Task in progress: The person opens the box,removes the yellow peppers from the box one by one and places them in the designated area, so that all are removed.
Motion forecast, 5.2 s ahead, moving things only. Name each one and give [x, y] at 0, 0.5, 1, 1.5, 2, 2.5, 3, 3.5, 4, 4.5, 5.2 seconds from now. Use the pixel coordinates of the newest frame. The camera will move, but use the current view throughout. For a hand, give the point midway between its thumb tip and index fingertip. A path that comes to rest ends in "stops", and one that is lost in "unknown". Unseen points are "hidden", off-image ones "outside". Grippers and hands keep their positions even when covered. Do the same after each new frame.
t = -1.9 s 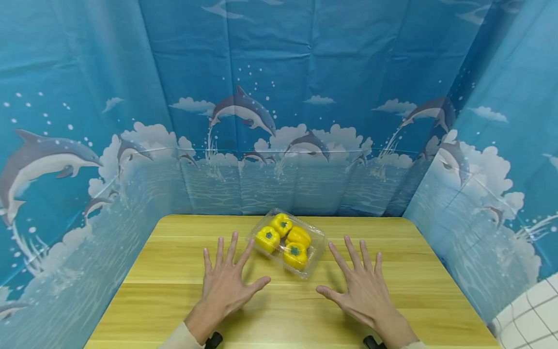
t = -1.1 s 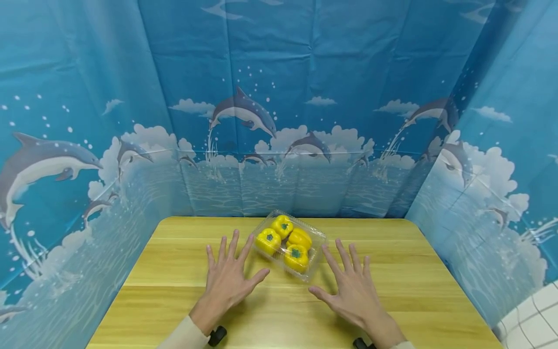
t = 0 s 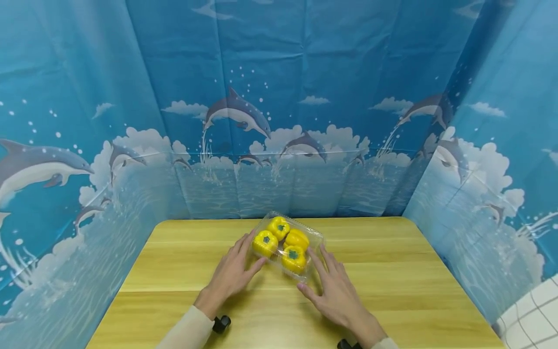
clear plastic clamshell box: [285, 246] [285, 249] [284, 253] [284, 258] [286, 263] [287, 268] [289, 273] stops
yellow bell pepper: [294, 258] [294, 262] [295, 266] [297, 271] [300, 276] [301, 280] [306, 283] [308, 286] [310, 281] stops
left hand: [269, 244] [265, 251] [264, 258] [263, 267] [264, 276] [265, 285] [268, 294] [268, 300] [259, 295] [260, 295] [259, 299]
right hand: [311, 264] [312, 266] [313, 268] [315, 271] [318, 274] [320, 277] [324, 280] [326, 284] [317, 283] [285, 289] [261, 298]

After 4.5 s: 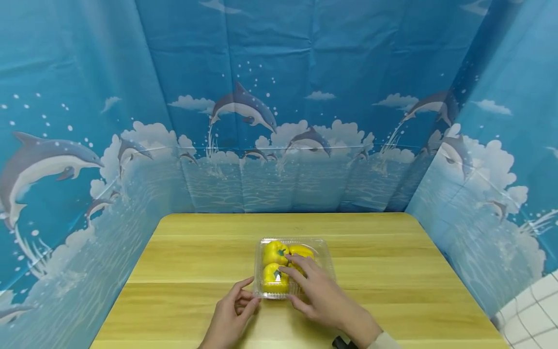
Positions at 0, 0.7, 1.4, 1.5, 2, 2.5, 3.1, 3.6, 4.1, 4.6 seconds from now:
left hand: [266, 287] [264, 291] [267, 294] [267, 294] [268, 296] stops
right hand: [290, 282] [267, 290] [267, 292] [267, 292] [267, 297] [270, 299] [269, 298] [271, 299] [270, 298] [272, 289]

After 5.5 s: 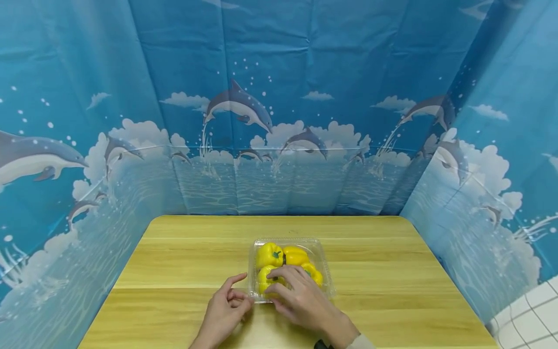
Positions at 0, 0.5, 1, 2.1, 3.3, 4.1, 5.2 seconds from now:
right hand: [279, 296] [291, 293] [310, 284] [321, 280] [333, 250] [341, 230] [330, 240]

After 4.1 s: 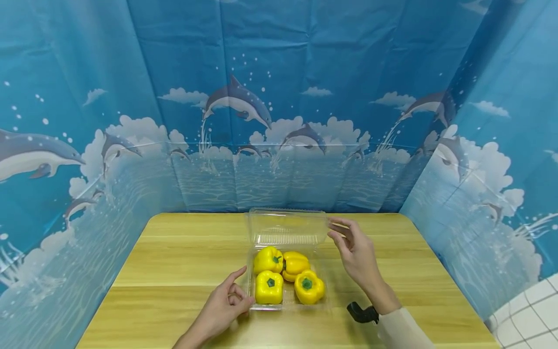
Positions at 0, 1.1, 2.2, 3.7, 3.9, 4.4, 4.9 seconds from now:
left hand: [260, 284] [261, 287] [262, 286] [270, 280] stops
right hand: [340, 227] [330, 237] [327, 244] [321, 265] [320, 271] [315, 287] [315, 288]

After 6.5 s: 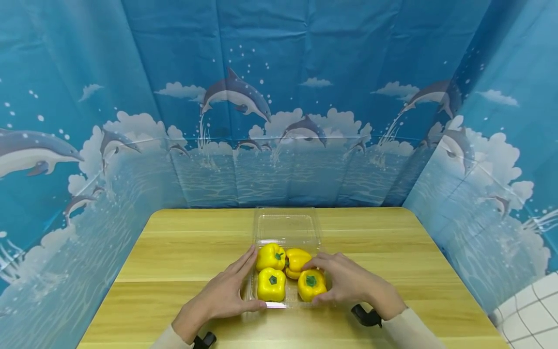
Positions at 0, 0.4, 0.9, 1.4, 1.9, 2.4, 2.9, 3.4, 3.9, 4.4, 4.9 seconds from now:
yellow bell pepper: [312, 285] [313, 283] [314, 277] [319, 269] [324, 260] [330, 254] [338, 250] [341, 250] [342, 254] [343, 257] [344, 258]
right hand: [315, 285] [317, 280] [319, 274] [324, 267] [330, 258] [337, 252] [344, 249] [347, 248] [348, 251] stops

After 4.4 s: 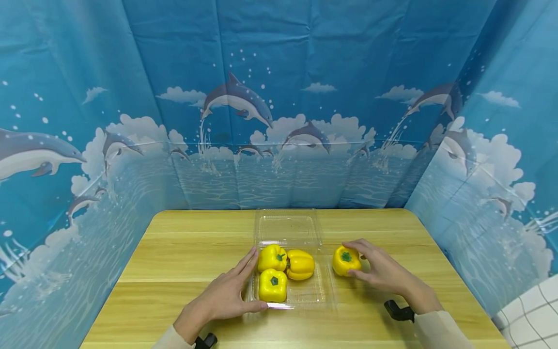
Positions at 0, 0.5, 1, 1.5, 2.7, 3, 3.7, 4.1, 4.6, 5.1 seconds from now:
right hand: [352, 258] [353, 258] [352, 257] [351, 257] [353, 257] [353, 257] [351, 256] [348, 256] [344, 255] [337, 255]

